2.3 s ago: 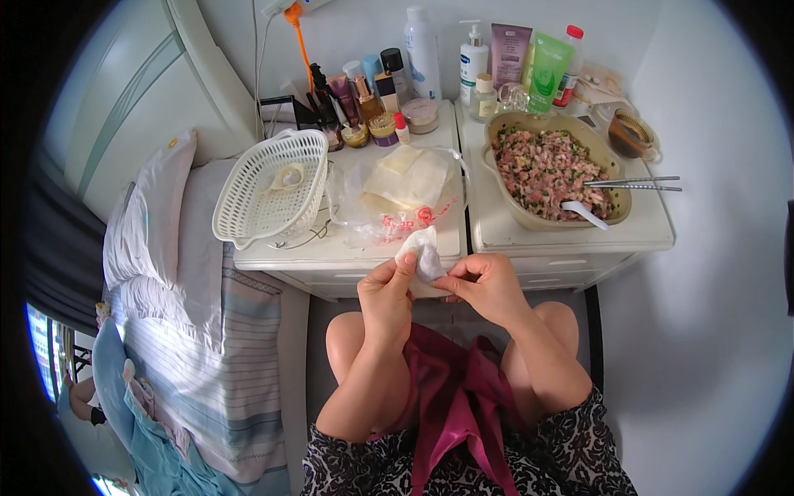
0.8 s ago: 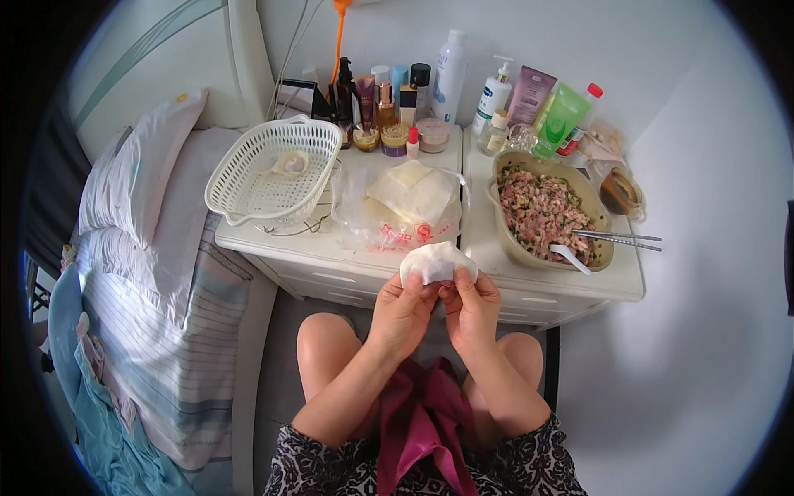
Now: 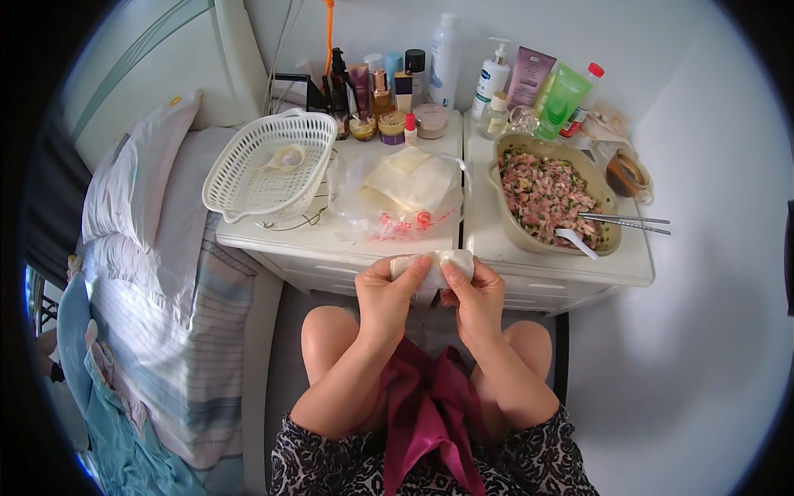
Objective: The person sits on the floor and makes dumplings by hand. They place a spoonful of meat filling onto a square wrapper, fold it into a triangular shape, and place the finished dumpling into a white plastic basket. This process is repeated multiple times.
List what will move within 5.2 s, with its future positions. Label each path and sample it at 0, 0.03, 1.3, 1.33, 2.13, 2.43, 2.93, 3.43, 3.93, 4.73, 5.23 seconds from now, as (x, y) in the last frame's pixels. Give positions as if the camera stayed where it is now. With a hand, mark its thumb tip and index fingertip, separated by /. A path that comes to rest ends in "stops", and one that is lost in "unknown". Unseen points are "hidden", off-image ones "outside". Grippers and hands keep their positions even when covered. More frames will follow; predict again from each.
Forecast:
folded meat dumpling: (432, 267) (432, 267) (432, 303) (433, 305) (415, 285) (435, 291) (508, 278) (506, 280) (516, 293) (502, 282) (488, 274)
left hand: (423, 260)/(425, 260) (421, 261)/(423, 260) (429, 289)/(432, 291) (428, 292)/(433, 294) (387, 271)/(403, 266) (398, 267)/(417, 263) (492, 266)/(503, 250) (496, 268)/(507, 256) (503, 275)/(518, 264) (486, 264)/(501, 249) (461, 263)/(474, 244)
right hand: (448, 265)/(444, 264) (447, 266)/(443, 265) (442, 279)/(441, 276) (442, 281)/(441, 277) (443, 285)/(441, 276) (462, 280)/(458, 272) (564, 209)/(553, 174) (574, 220)/(558, 174) (551, 297)/(527, 232) (560, 283)/(561, 242) (519, 272)/(512, 266)

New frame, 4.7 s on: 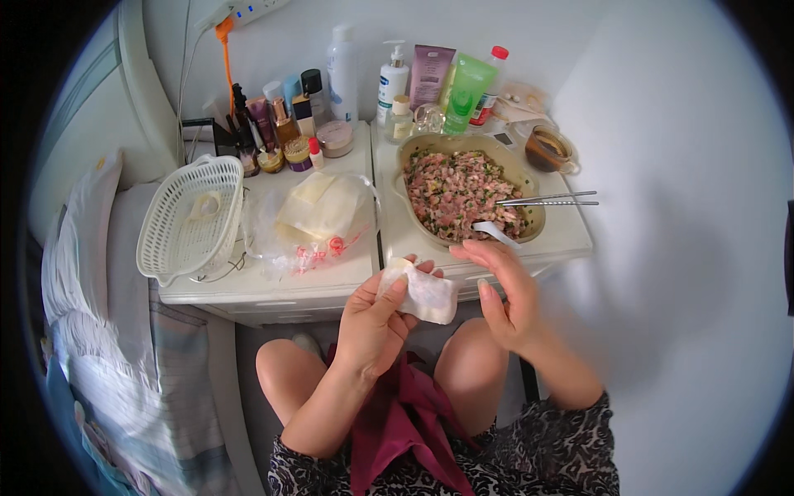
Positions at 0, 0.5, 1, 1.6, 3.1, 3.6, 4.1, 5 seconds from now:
folded meat dumpling: (422, 293) (408, 286) (402, 296) (399, 301) (392, 368) (380, 349) (365, 325) (358, 328)
left hand: (401, 279)/(415, 259) (378, 282)/(389, 260) (369, 287)/(386, 280) (367, 298)/(378, 283) (388, 355)/(393, 355) (374, 334)/(377, 334) (349, 313)/(351, 311) (344, 316)/(346, 311)
right hand: (479, 284)/(472, 243) (440, 278)/(433, 272) (436, 282)/(428, 276) (425, 293)/(418, 289) (388, 355)/(391, 341) (399, 289)/(382, 314) (399, 315)/(364, 310) (390, 313)/(353, 322)

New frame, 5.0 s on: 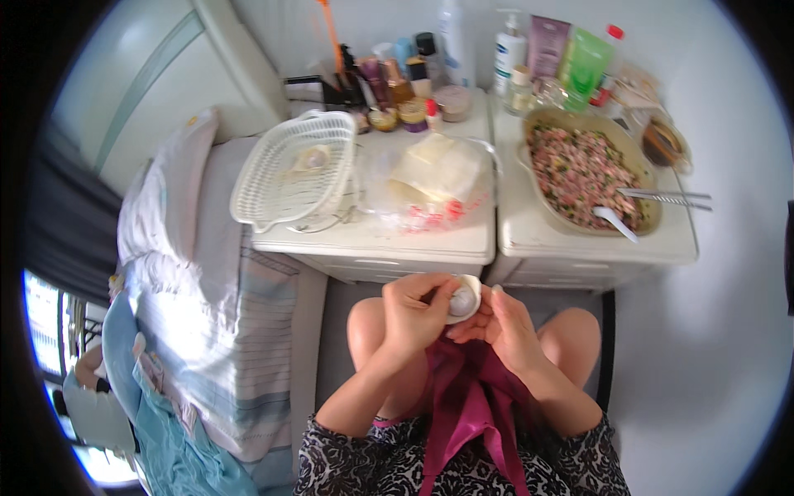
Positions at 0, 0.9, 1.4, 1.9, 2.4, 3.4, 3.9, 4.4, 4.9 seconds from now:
folded meat dumpling: (462, 299) (346, 162) (330, 159) stops
square dumpling wrapper: hidden hidden hidden hidden (422, 165) (432, 144) (416, 160) (532, 285) (566, 297)
white soup spoon: (614, 222) (614, 222) (614, 222) (614, 222) (614, 222) (614, 222) (614, 222) (614, 222) (610, 183)
left hand: (450, 283)/(452, 279) (346, 153)/(350, 151) (301, 142)/(302, 128) (304, 135)/(304, 110) (410, 222)/(419, 210) (407, 117)/(410, 121) (398, 159)/(460, 165) (495, 238)/(549, 244) (541, 257)/(580, 271)
right hand: (500, 288)/(458, 291) (510, 269)/(480, 272) (490, 281)/(474, 278) (470, 180)/(470, 176) (453, 165)/(454, 163) (444, 125)/(449, 121) (435, 164)/(443, 151) (636, 255)/(652, 216) (629, 186)/(626, 175)

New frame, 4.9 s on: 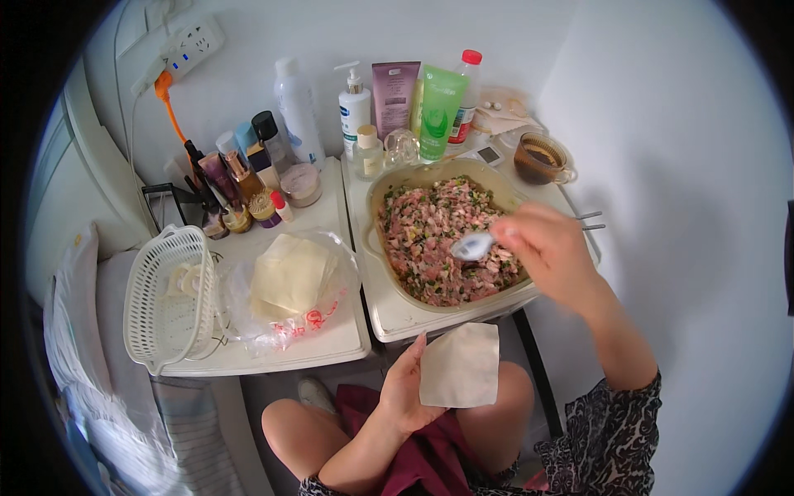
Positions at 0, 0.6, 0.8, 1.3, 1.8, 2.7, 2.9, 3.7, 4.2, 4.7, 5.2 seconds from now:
square dumpling wrapper: (460, 366) (442, 356) (447, 355) (447, 355) (445, 356) (437, 354) (434, 353) (418, 360) (414, 357) (409, 383) (397, 409)
white soup spoon: (478, 244) (467, 275) (442, 255) (444, 267) (456, 260) (476, 280) (482, 257) (439, 349) (477, 289) (493, 278) (493, 278)
left hand: (422, 335)/(469, 334) (400, 327)/(450, 324) (407, 325)/(456, 323) (407, 329)/(454, 323) (406, 328)/(453, 322) (394, 326)/(444, 318) (389, 326)/(437, 317) (369, 330)/(417, 315) (365, 333)/(410, 315) (356, 360)/(411, 345) (356, 388)/(407, 378)
right hand: (501, 241)/(495, 230) (509, 293)/(503, 277) (484, 274)/(477, 257) (488, 291)/(475, 281) (502, 269)/(493, 255) (523, 268)/(513, 267) (529, 233)/(518, 238) (487, 374)/(486, 365) (522, 329)/(519, 316) (440, 420)/(438, 413) (419, 426)/(418, 421)

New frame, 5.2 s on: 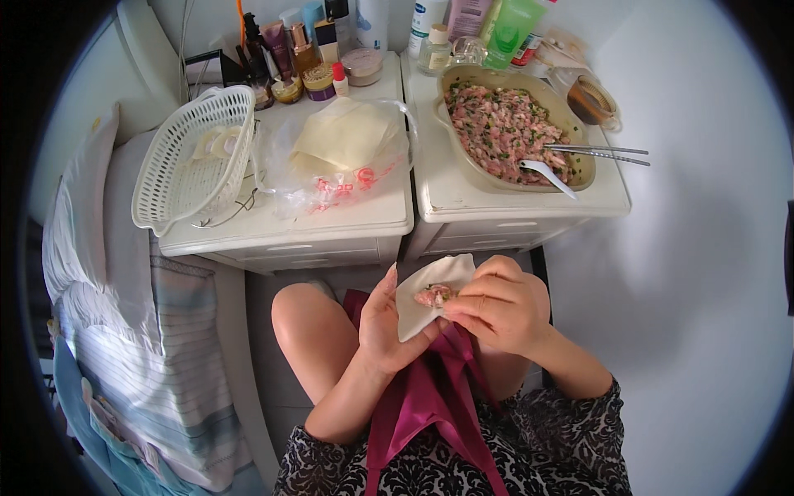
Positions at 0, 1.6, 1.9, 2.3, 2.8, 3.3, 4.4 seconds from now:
square dumpling wrapper: (432, 294) (426, 286) (435, 285) (436, 282) (432, 303) (421, 270) (428, 274)
left hand: (390, 267)/(445, 264) (412, 282)/(426, 277) (433, 274)/(432, 271) (432, 270)/(431, 265) (438, 301)/(436, 286) (421, 279)/(415, 261) (435, 285)/(430, 269)
right hand: (455, 314)/(456, 306) (446, 275)/(448, 272) (452, 274)/(452, 272) (446, 276)/(443, 271) (438, 284)/(438, 279) (434, 268)/(434, 262) (440, 265)/(441, 267)

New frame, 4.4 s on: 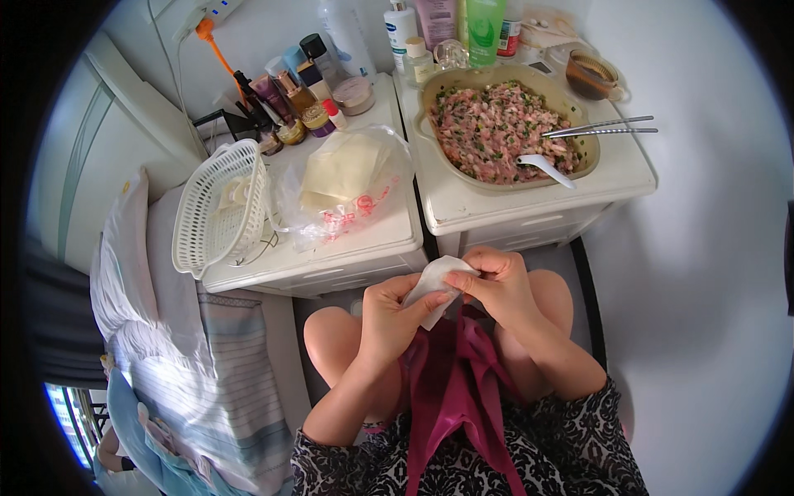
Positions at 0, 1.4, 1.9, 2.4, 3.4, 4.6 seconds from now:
square dumpling wrapper: (439, 286) (461, 261) (459, 261) (452, 270) (449, 280) (439, 283)
left hand: (447, 296)/(442, 281) (449, 274)/(455, 277) (431, 267)/(444, 270) (437, 265)/(442, 264) (440, 269)/(440, 269) (429, 275)/(432, 274)
right hand: (448, 276)/(453, 278) (472, 252)/(471, 257) (471, 253)/(467, 257) (462, 261)/(458, 265) (461, 264)/(454, 267) (455, 273)/(452, 272)

